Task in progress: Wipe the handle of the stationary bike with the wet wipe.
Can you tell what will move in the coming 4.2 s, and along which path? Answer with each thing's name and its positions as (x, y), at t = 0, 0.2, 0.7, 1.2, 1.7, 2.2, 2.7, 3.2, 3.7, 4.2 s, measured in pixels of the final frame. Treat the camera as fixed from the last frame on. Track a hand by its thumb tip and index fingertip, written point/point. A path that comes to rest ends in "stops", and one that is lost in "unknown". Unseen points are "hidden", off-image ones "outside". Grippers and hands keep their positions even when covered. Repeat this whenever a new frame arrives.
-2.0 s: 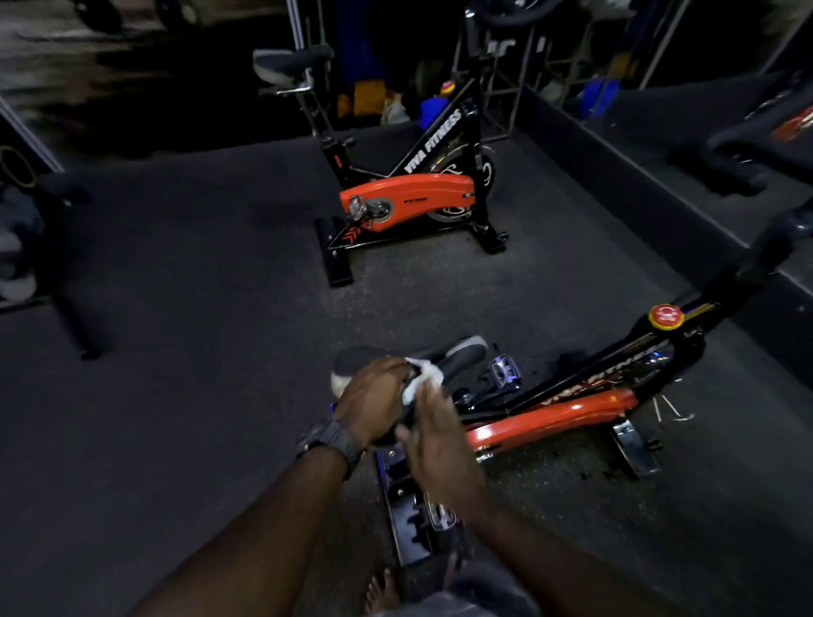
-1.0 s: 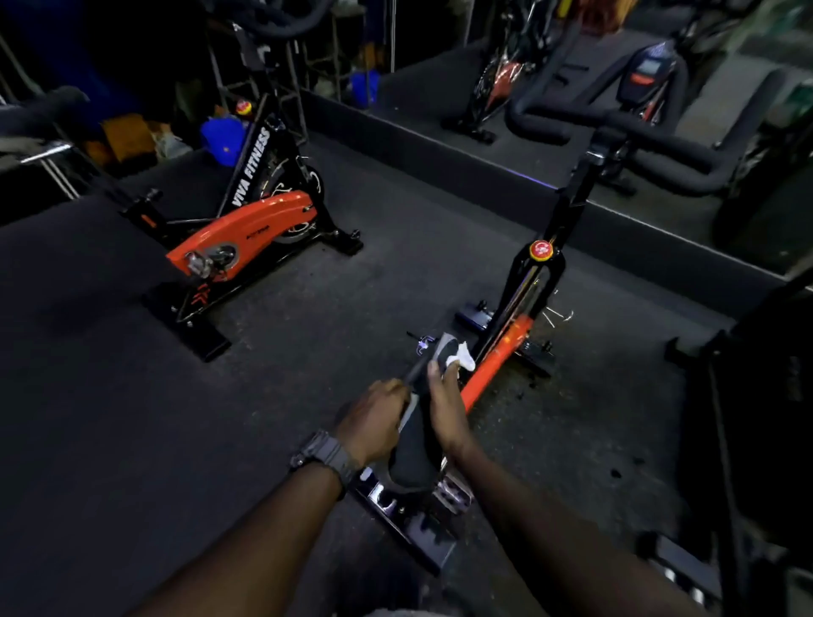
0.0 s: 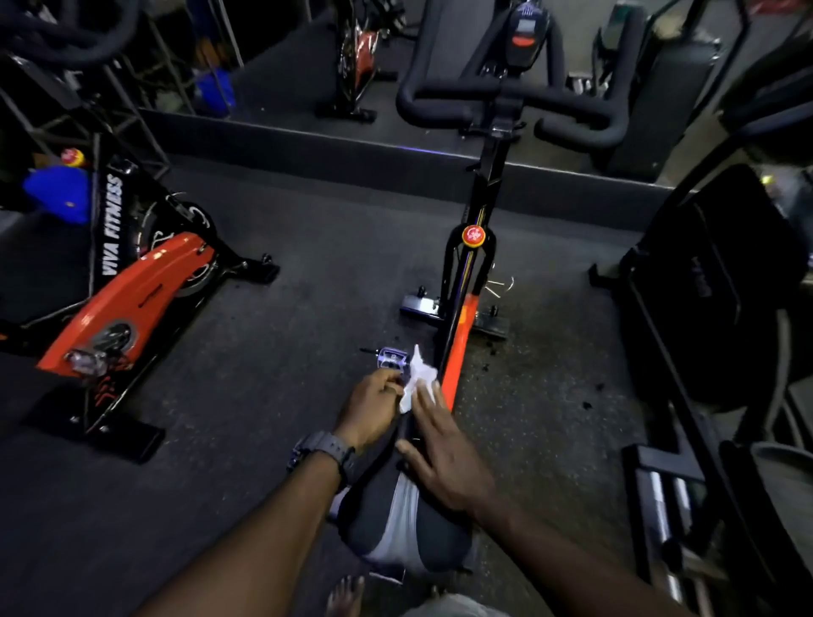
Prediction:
white wet wipe: (418, 380) (399, 359) (424, 405) (409, 441) (336, 545) (442, 536) (479, 538) (459, 466) (443, 411) (446, 402)
left hand: (394, 390)/(414, 384) (392, 376)/(404, 373) (407, 349)/(420, 375) (402, 362)/(418, 375) (401, 408)/(410, 399) (398, 471)/(396, 437) (387, 515)/(385, 457) (398, 505)/(391, 437) (413, 466)/(413, 401) (405, 422)/(417, 378)
right hand: (395, 440)/(412, 386) (388, 386)/(403, 370) (359, 461)/(376, 449) (333, 497)/(369, 476) (359, 580)/(359, 558) outside/(404, 557) (387, 560)/(448, 516) (439, 459)/(432, 464) (411, 410)/(420, 396) (432, 422)/(421, 418)

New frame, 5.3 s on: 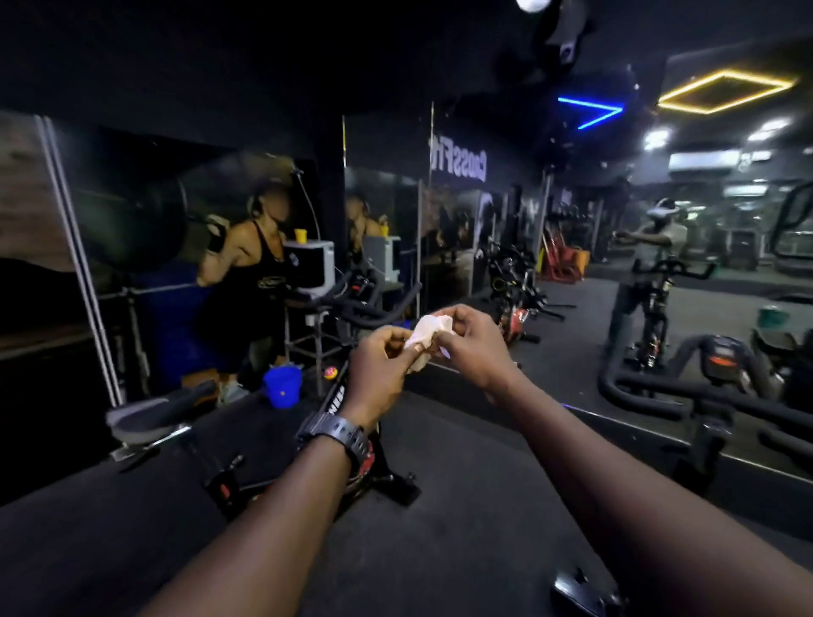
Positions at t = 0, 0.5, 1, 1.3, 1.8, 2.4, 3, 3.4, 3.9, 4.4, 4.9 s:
white wet wipe: (428, 335) (344, 286) (383, 284) (383, 291) (396, 305) (394, 306) (404, 285) (402, 298) (395, 309) (400, 293) (403, 294)
left hand: (413, 350)/(410, 343) (342, 300)/(328, 285) (366, 281)/(366, 276) (366, 290)/(367, 286) (381, 303)/(383, 301) (387, 309)/(391, 306) stops
right hand: (435, 338)/(425, 325) (336, 291)/(340, 288) (385, 282)/(391, 277) (389, 292)/(390, 288) (402, 301)/(407, 303) (397, 308)/(394, 305) (407, 289)/(406, 289) (406, 302)/(405, 300) (399, 314)/(397, 311) (401, 291)/(401, 294) (406, 293)/(405, 294)

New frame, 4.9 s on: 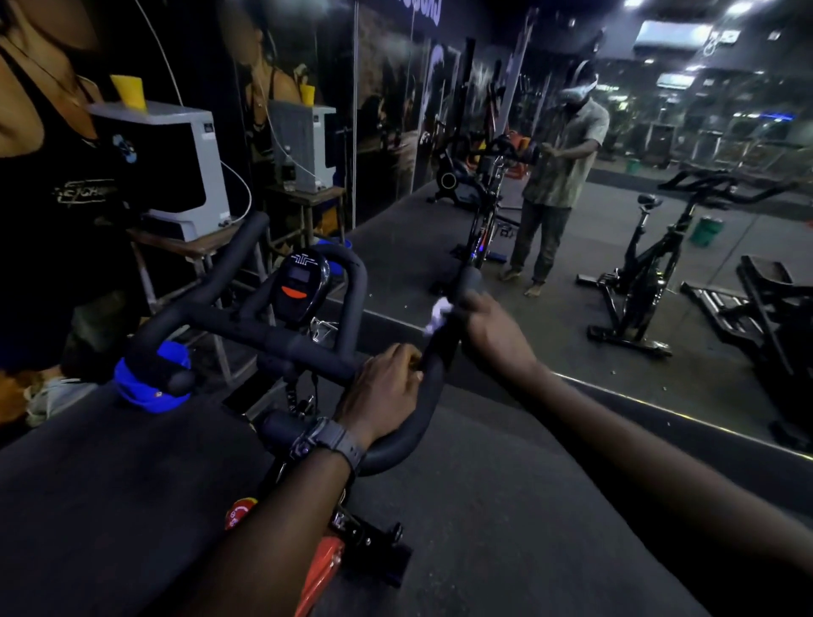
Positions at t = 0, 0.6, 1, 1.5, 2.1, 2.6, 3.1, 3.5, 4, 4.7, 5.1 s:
white wet wipe: (438, 314) (453, 287) (481, 298) (442, 407) (404, 431) (406, 403) (352, 446) (367, 429) (341, 436) hidden hidden
left hand: (417, 372)/(419, 359) (403, 374)/(412, 337) (400, 376)/(412, 344) (398, 373)/(411, 341) (399, 379)/(415, 371) (385, 403)/(388, 397) (372, 392)/(384, 396) (354, 401)/(366, 403) (285, 390)/(302, 383) (237, 372)/(273, 373) (226, 373)/(276, 379)
right hand: (452, 316)/(443, 310) (454, 297)/(455, 295) (474, 308)/(472, 298) (419, 416)/(425, 405) (426, 442)/(415, 423) (429, 419)/(420, 414) (380, 476)/(359, 459) (401, 456)/(384, 439) (364, 460)/(343, 443) (254, 438)/(261, 427) (251, 454)/(255, 435)

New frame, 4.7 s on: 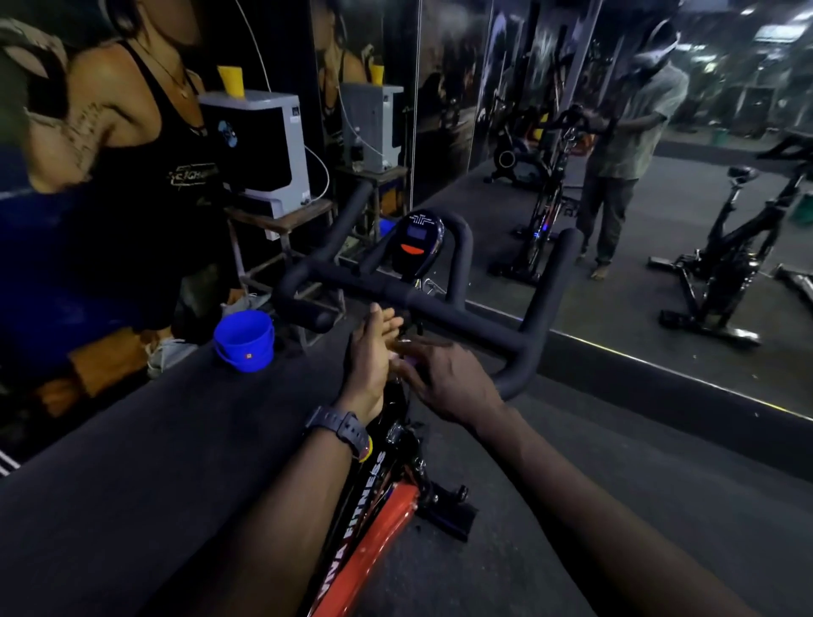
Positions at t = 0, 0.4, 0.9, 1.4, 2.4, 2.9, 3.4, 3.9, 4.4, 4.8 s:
white wet wipe: hidden hidden (442, 384) (459, 375) (487, 409) (551, 355) (446, 291) (476, 323) (514, 353) (550, 325)
left hand: (377, 311)/(401, 315) (370, 311)/(403, 321) (408, 295)/(441, 321) (452, 296)/(468, 324) (494, 367)/(487, 363) (499, 363)/(484, 323) (443, 324)/(450, 287) (445, 328)/(452, 288) (500, 341)/(486, 318) (499, 357)/(506, 325)
right hand: (404, 359)/(404, 354) (392, 377)/(390, 365) (450, 402)/(443, 398) (482, 388)/(467, 369) (471, 407)/(482, 400) (547, 349)/(548, 343) (458, 319)/(461, 321) (488, 325)/(486, 330) (538, 349)/(522, 347) (548, 331)/(544, 341)

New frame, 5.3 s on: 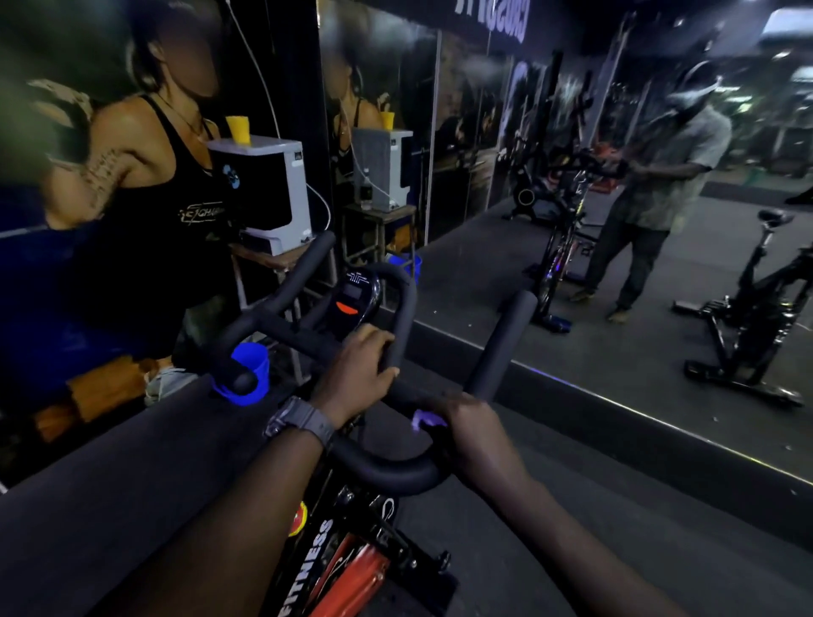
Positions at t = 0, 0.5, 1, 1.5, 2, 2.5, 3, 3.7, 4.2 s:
white wet wipe: (427, 419) (393, 335) (398, 362) (405, 275) (398, 282) (405, 290) (377, 265) (382, 265) (355, 266)
left hand: (391, 370)/(390, 343) (379, 368)/(387, 334) (377, 363)/(388, 322) (387, 359)/(400, 311) (389, 358)/(401, 313) (383, 310)/(399, 305) (369, 238)/(380, 261) (373, 267)/(374, 265) (362, 270)/(344, 265)
right hand: (428, 431)/(412, 421) (384, 348)/(390, 348) (406, 377)/(407, 377) (404, 274)/(415, 272) (400, 295)/(395, 284) (410, 298)/(403, 295) (380, 286)/(377, 283) (385, 267)/(380, 264) (351, 253)/(370, 260)

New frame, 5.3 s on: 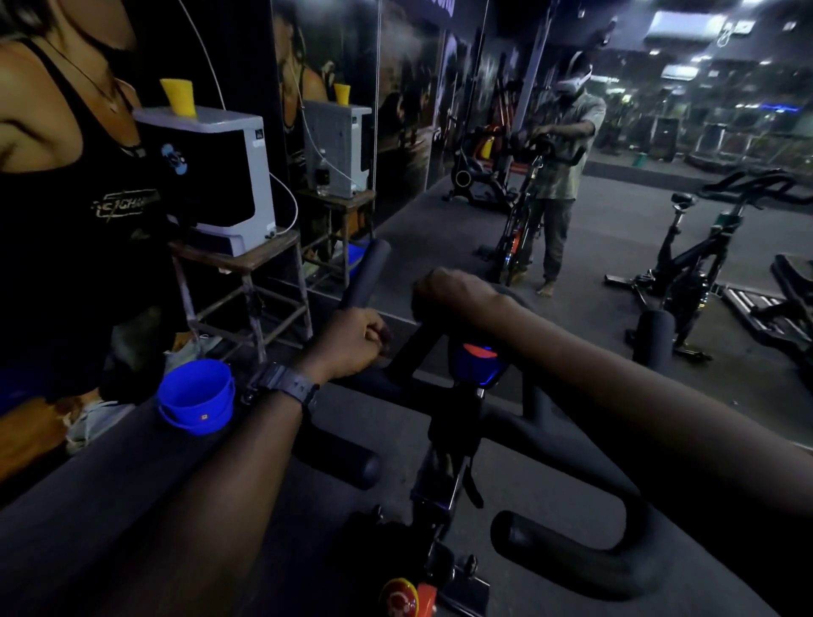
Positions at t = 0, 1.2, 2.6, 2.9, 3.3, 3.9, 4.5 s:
white wet wipe: hidden (391, 372) (422, 367) (444, 381) (474, 401) (547, 462) (630, 495)
left hand: (371, 346)/(386, 345) (378, 371)/(385, 345) (402, 389)/(415, 366) (420, 403)/(431, 391) (455, 422)/(463, 395) (516, 459)/(508, 426) (582, 498)/(555, 431)
right hand: (422, 297)/(425, 297) (404, 398)/(394, 390) (428, 405)/(422, 389) (439, 428)/(434, 418) (474, 426)/(468, 425) (554, 456)/(556, 466) (631, 501)/(628, 484)

